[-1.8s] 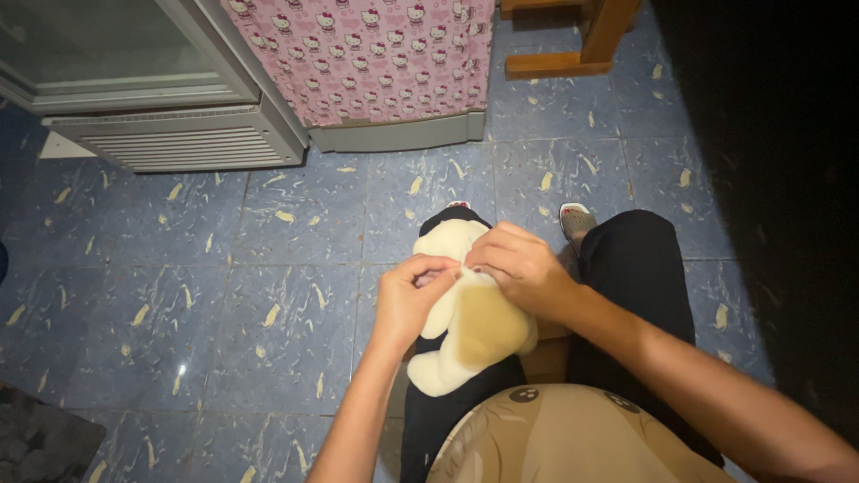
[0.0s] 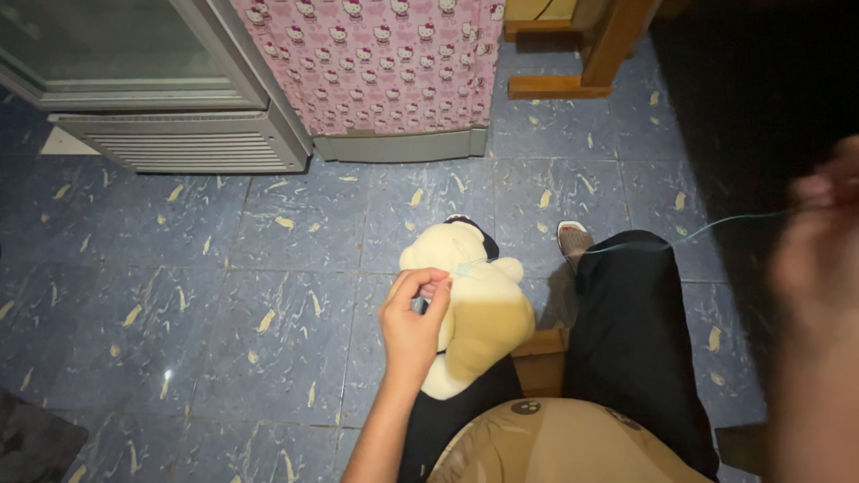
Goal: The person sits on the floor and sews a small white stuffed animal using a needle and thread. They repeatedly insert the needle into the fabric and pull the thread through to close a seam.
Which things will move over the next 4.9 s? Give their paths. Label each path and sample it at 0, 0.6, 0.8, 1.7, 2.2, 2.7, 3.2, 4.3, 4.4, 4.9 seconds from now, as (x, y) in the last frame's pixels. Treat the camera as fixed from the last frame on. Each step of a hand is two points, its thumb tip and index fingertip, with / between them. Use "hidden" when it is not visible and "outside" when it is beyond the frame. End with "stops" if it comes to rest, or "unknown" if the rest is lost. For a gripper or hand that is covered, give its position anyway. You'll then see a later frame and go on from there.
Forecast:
needle with light blue thread: (785, 212) (502, 262) (613, 254) (529, 256) (487, 266) (517, 263) (524, 260) (506, 278) (504, 280) (493, 284)
left hand: (446, 283)/(441, 276) (451, 278)/(446, 270) (451, 277)/(445, 271) (452, 275)/(448, 268) (456, 278)/(446, 262) (459, 281)/(448, 265) (469, 286)/(458, 272) (474, 286)/(471, 275) (472, 286)/(470, 273) (472, 289)/(469, 280)
right hand: (817, 180)/(816, 173) (514, 266)/(510, 264) (630, 213)/(614, 214) (549, 266)/(540, 252) (492, 273)/(495, 266) (531, 268)/(525, 277) (539, 261)/(529, 265) (521, 282)/(519, 278) (519, 286)/(517, 281) (502, 292)/(508, 287)

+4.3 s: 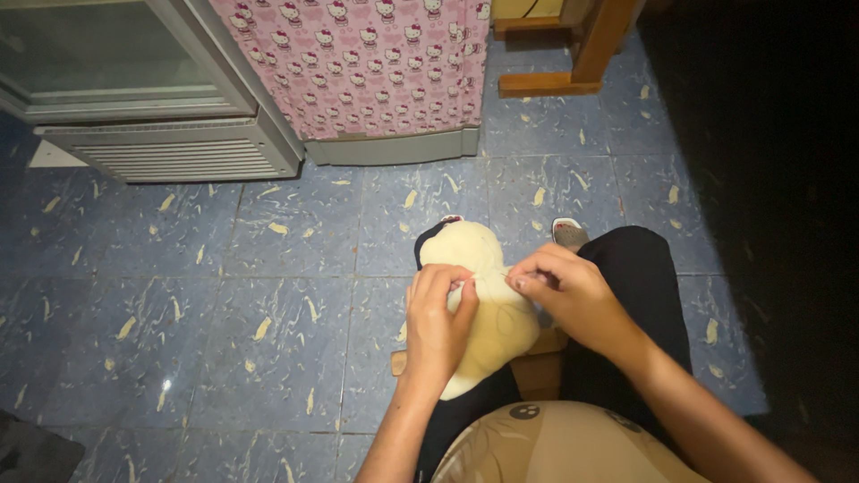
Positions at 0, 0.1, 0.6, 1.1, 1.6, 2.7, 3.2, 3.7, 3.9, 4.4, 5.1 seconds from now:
needle with light blue thread: (502, 278) (501, 279) (489, 284) (486, 284) (483, 283) (489, 284) (482, 277) stops
right hand: (518, 281)/(516, 277) (515, 285)/(513, 280) (499, 292)/(504, 287) (495, 290)/(503, 287) (492, 286)/(495, 282) (497, 290)/(503, 282) (493, 279)/(497, 274) (508, 278)/(499, 273) (513, 278)/(496, 272) (509, 267)/(493, 266) (501, 272)/(491, 273)

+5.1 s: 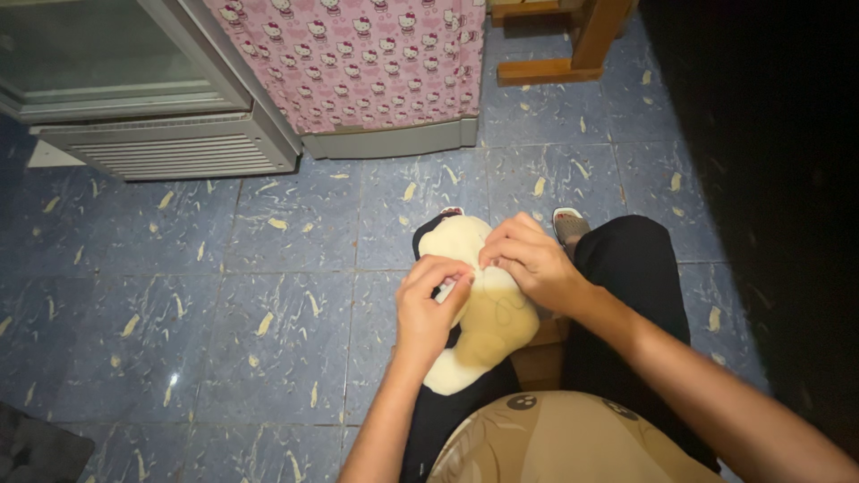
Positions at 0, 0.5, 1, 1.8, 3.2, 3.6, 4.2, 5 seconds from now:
cream plush teddy bear: (478, 298) (478, 296) (479, 296) (462, 297) (468, 279) (466, 288) stops
needle with light blue thread: (481, 267) (485, 264) (480, 267) (434, 275) (587, 200) (822, 163) (488, 251) (771, 139)
left hand: (469, 278)/(465, 271) (469, 277)/(465, 270) (468, 278)/(464, 271) (450, 269)/(442, 257) (445, 269)/(441, 269) stops
right hand: (498, 262)/(487, 263) (501, 265)/(499, 250) (496, 270)/(496, 253) (450, 280)/(447, 276) (639, 177)/(648, 183) (836, 123)/(835, 121) (498, 261)/(499, 254) (785, 143)/(787, 171)

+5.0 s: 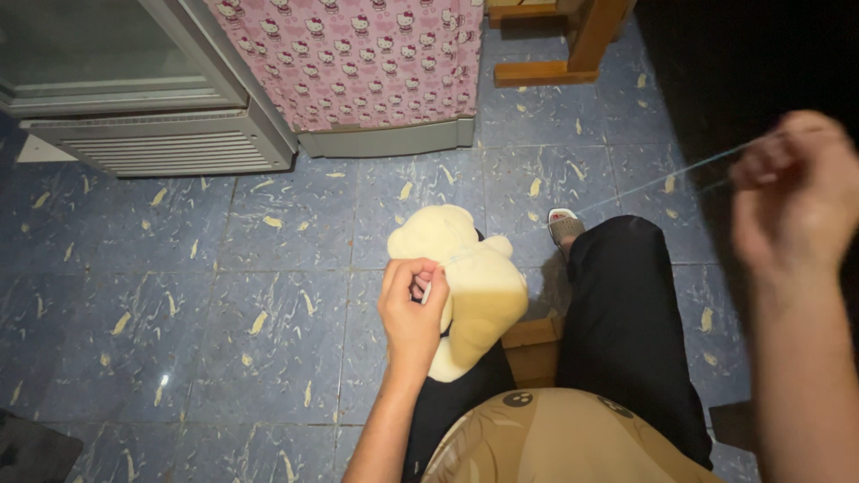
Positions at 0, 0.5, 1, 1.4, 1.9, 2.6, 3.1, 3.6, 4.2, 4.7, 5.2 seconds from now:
needle with light blue thread: (765, 140) (490, 251) (512, 231) (480, 251) (485, 244) (498, 240) (487, 268) (486, 260) (485, 251) (490, 247) (476, 266)
right hand: (779, 144)/(780, 172) (510, 259)/(503, 248) (517, 227)/(516, 231) (494, 263)/(483, 243) (501, 251)/(495, 242) (513, 241)/(509, 243) (496, 280)/(494, 284) (476, 319)/(473, 318) (511, 256)/(497, 247) (502, 253)/(489, 246) (495, 272)/(488, 263)

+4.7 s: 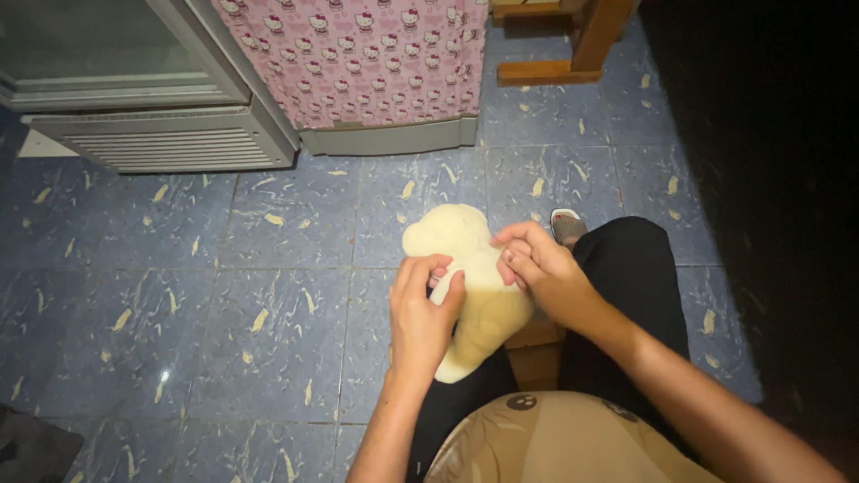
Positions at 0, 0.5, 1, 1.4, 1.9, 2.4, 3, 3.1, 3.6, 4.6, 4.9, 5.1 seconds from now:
needle with light blue thread: (495, 248) (481, 267) (478, 273) (475, 274) (476, 272) (478, 272) (476, 273) stops
right hand: (507, 255)/(494, 248) (500, 274)/(494, 264) (494, 279)/(491, 271) (493, 280)/(490, 275) (487, 276)/(488, 271) (490, 277)/(490, 271) (486, 278)/(487, 272) (486, 277)/(487, 272) (485, 273)/(488, 267) (490, 275)/(491, 269) (488, 273)/(490, 266) (481, 271)/(483, 264)

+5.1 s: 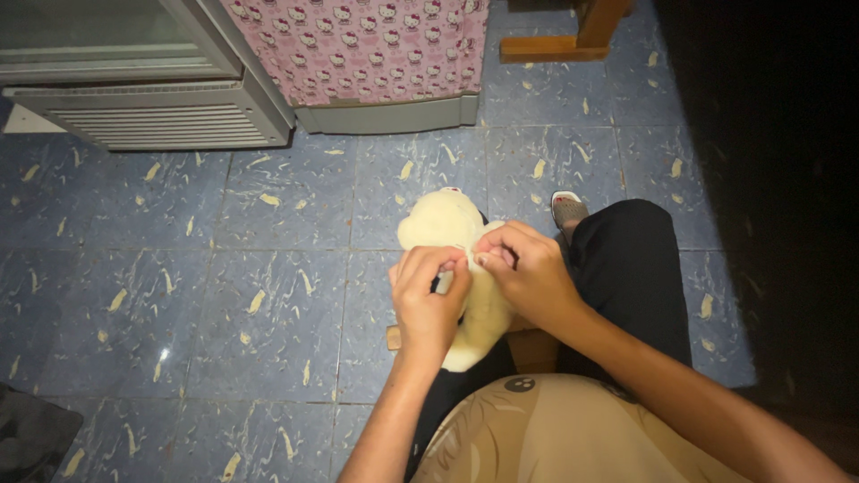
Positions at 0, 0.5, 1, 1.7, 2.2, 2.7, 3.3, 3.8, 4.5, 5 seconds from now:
needle with light blue thread: (472, 254) (479, 250) (474, 245) (470, 245) (470, 246) (467, 248) (475, 247) (477, 246) (454, 244) hidden
left hand: (465, 262)/(460, 257) (464, 261)/(459, 255) (460, 260)/(455, 260) (459, 260)/(454, 257) (460, 263)/(455, 258) (459, 261)/(455, 256) (461, 259)/(457, 253) (459, 256)/(453, 250) (450, 256)/(445, 248) (448, 260)/(442, 254)
right hand: (483, 256)/(484, 249) (496, 248)/(491, 246) (490, 245)/(485, 242) (489, 241)/(481, 239) (485, 241)/(477, 239) (478, 247)/(474, 246) (489, 246)/(488, 238) (489, 243)/(491, 236) (479, 225)/(472, 219) unknown

